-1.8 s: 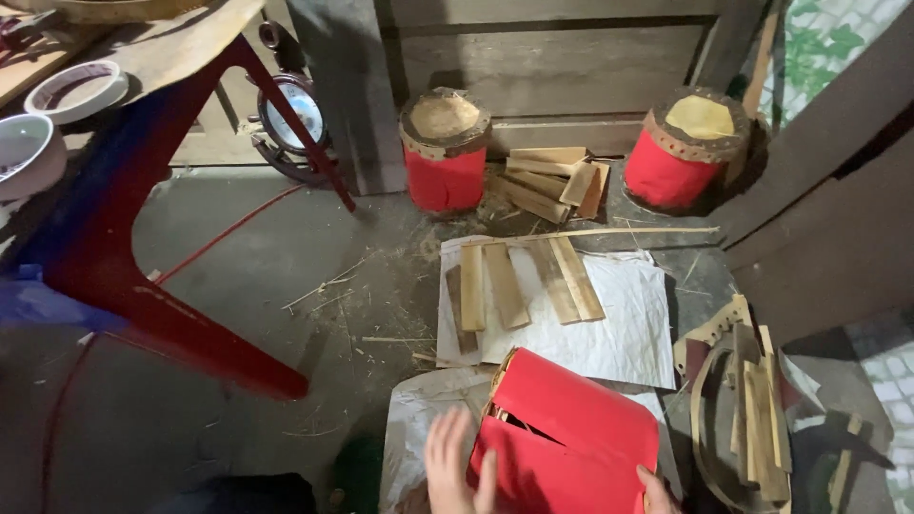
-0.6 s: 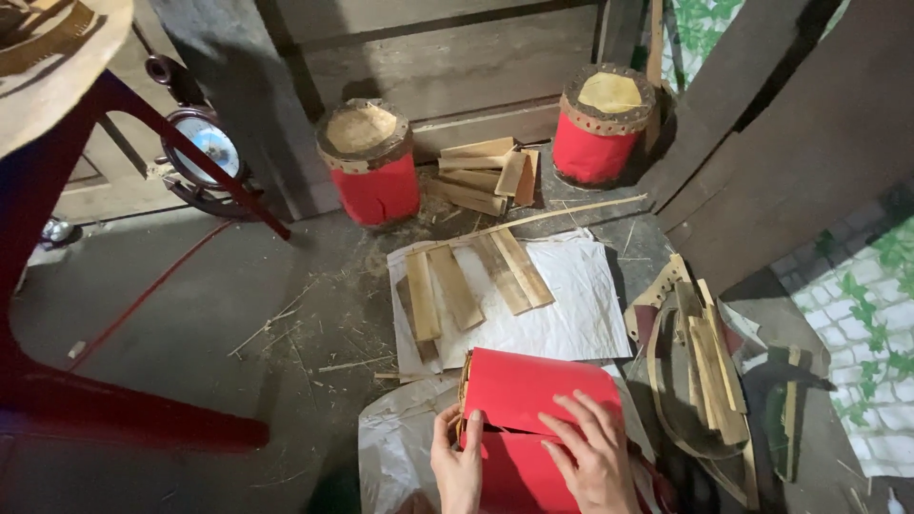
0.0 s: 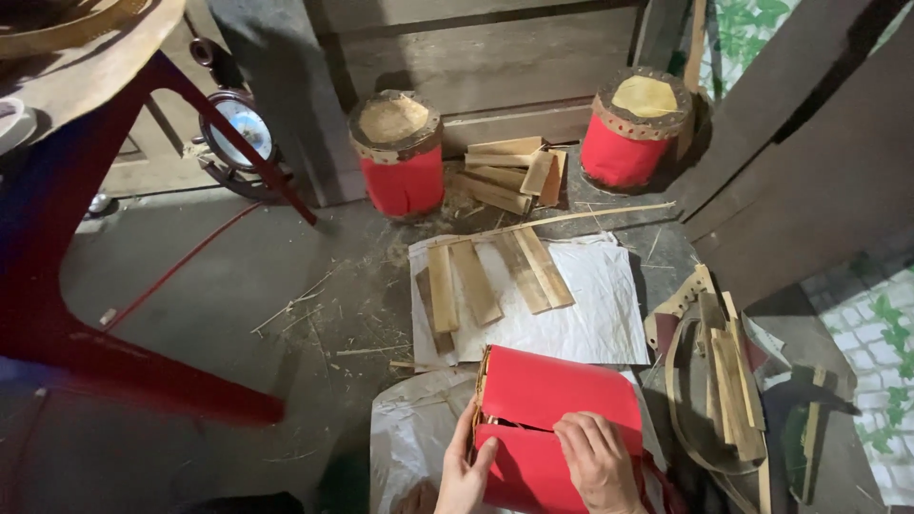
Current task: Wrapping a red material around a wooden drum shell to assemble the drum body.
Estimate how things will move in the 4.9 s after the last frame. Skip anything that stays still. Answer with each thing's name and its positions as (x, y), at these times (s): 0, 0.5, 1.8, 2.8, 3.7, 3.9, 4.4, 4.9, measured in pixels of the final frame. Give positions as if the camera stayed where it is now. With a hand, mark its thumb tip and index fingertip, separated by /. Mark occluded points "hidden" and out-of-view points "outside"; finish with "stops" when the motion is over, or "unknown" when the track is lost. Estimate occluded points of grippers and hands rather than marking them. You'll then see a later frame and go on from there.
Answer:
right hand: (558, 437)/(559, 425) (563, 443)/(555, 428) (561, 438)/(556, 427) (540, 434)/(532, 405) (530, 431)/(528, 421) (533, 432)/(528, 418) (531, 430)/(528, 422) (524, 429)/(529, 418)

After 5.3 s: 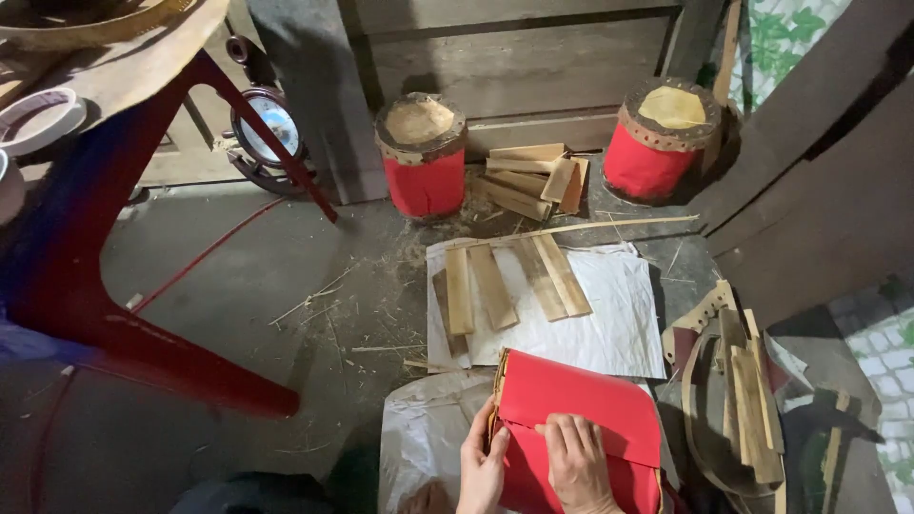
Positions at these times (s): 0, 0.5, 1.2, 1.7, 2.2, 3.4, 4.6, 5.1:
left hand: (504, 435)/(494, 401) (504, 435)/(495, 401) (503, 435)/(494, 400) (502, 436)/(494, 399) (504, 437)/(495, 400) (497, 425)/(489, 397) (500, 410)/(489, 401) (502, 416)/(486, 403)
right hand: (540, 432)/(548, 421) (544, 439)/(534, 411) (518, 430)/(514, 403) (514, 430)/(511, 406) (514, 431)/(511, 412) (516, 428)/(515, 408) (662, 468)/(649, 462) (676, 476)/(645, 464)

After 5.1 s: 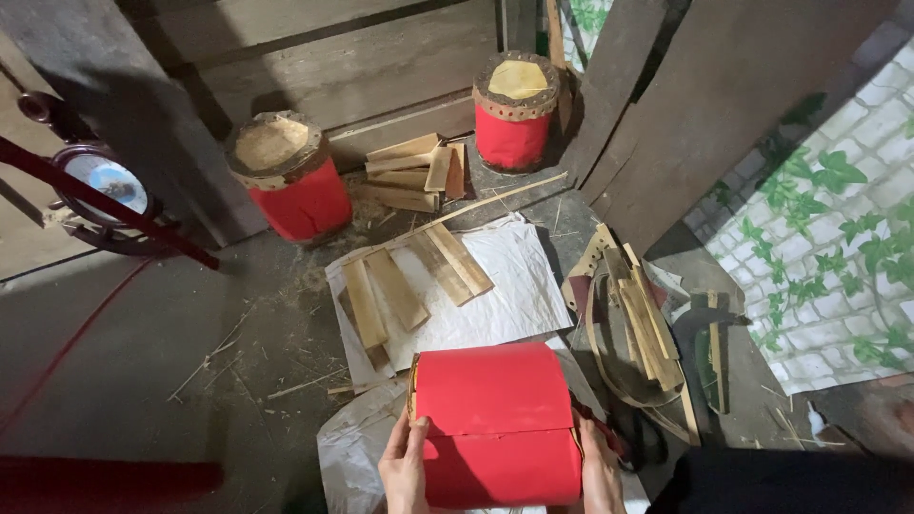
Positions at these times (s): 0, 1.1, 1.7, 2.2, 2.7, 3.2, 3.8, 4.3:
left hand: (425, 421)/(411, 412) (428, 417)/(404, 389) (426, 415)/(413, 370) (458, 438)/(443, 384) (470, 477)/(444, 385) (467, 470)/(447, 381) stops
right hand: (591, 420)/(567, 418) (541, 442)/(565, 404) (529, 441)/(506, 409) (531, 440)/(508, 405) (530, 435)/(512, 402) (474, 459)/(478, 412) (477, 446)/(475, 411) (481, 447)/(476, 410)

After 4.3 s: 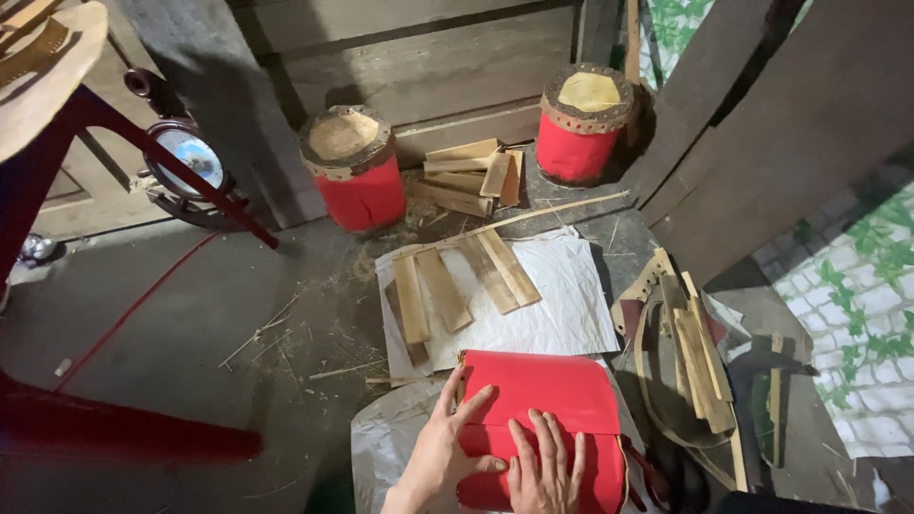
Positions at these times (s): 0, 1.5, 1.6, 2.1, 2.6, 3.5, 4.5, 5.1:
left hand: (501, 474)/(493, 393) (488, 420)/(492, 396) (483, 414)/(492, 397) (482, 413)/(494, 396) (475, 422)/(493, 398) (463, 442)/(455, 409) (464, 438)/(455, 408) (469, 445)/(449, 400)

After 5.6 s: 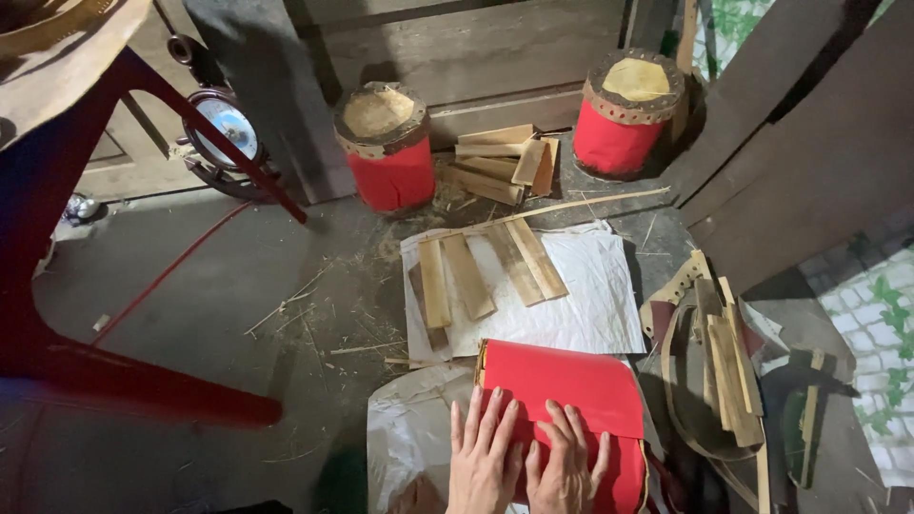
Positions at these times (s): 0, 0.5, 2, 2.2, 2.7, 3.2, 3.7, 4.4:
left hand: (523, 443)/(516, 403) (529, 462)/(524, 398) (529, 443)/(534, 396) (527, 438)/(533, 394) (529, 436)/(534, 394) (527, 438)/(534, 395) (527, 443)/(533, 395) (530, 459)/(532, 396)
right hand: (534, 445)/(541, 423) (542, 441)/(547, 415) (533, 435)/(544, 403) (532, 433)/(542, 403) (543, 459)/(560, 400) (547, 488)/(558, 389) (544, 488)/(554, 393) (542, 492)/(555, 398)

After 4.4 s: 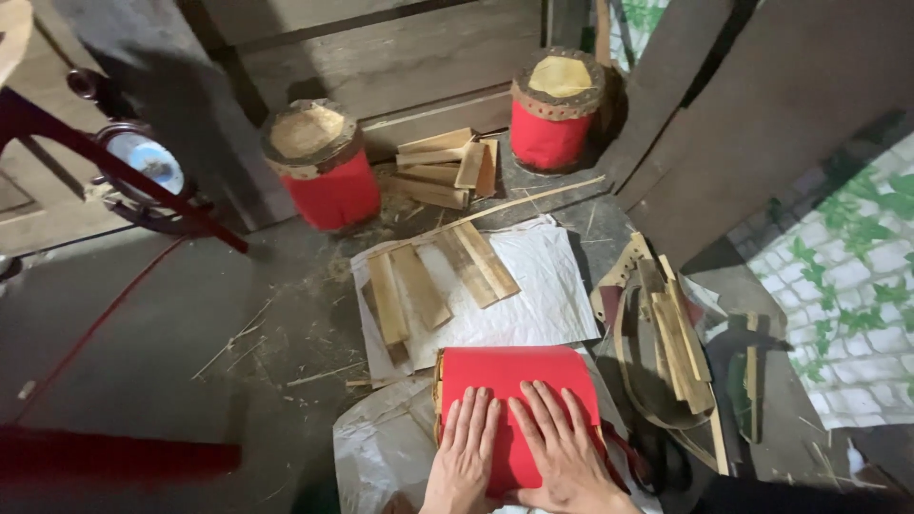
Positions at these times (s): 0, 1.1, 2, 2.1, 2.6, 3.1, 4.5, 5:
left hand: (500, 462)/(493, 400) (500, 457)/(501, 399) (519, 489)/(506, 399) (516, 485)/(505, 398) (513, 472)/(503, 400) (520, 475)/(517, 428) (447, 432)/(440, 414) (445, 430)/(443, 419)
right hand: (516, 493)/(515, 398) (578, 467)/(606, 387) (558, 466)/(597, 392) (534, 507)/(558, 407) (539, 495)/(525, 399) (566, 483)/(527, 399) (535, 496)/(519, 406) (536, 494)/(519, 406)

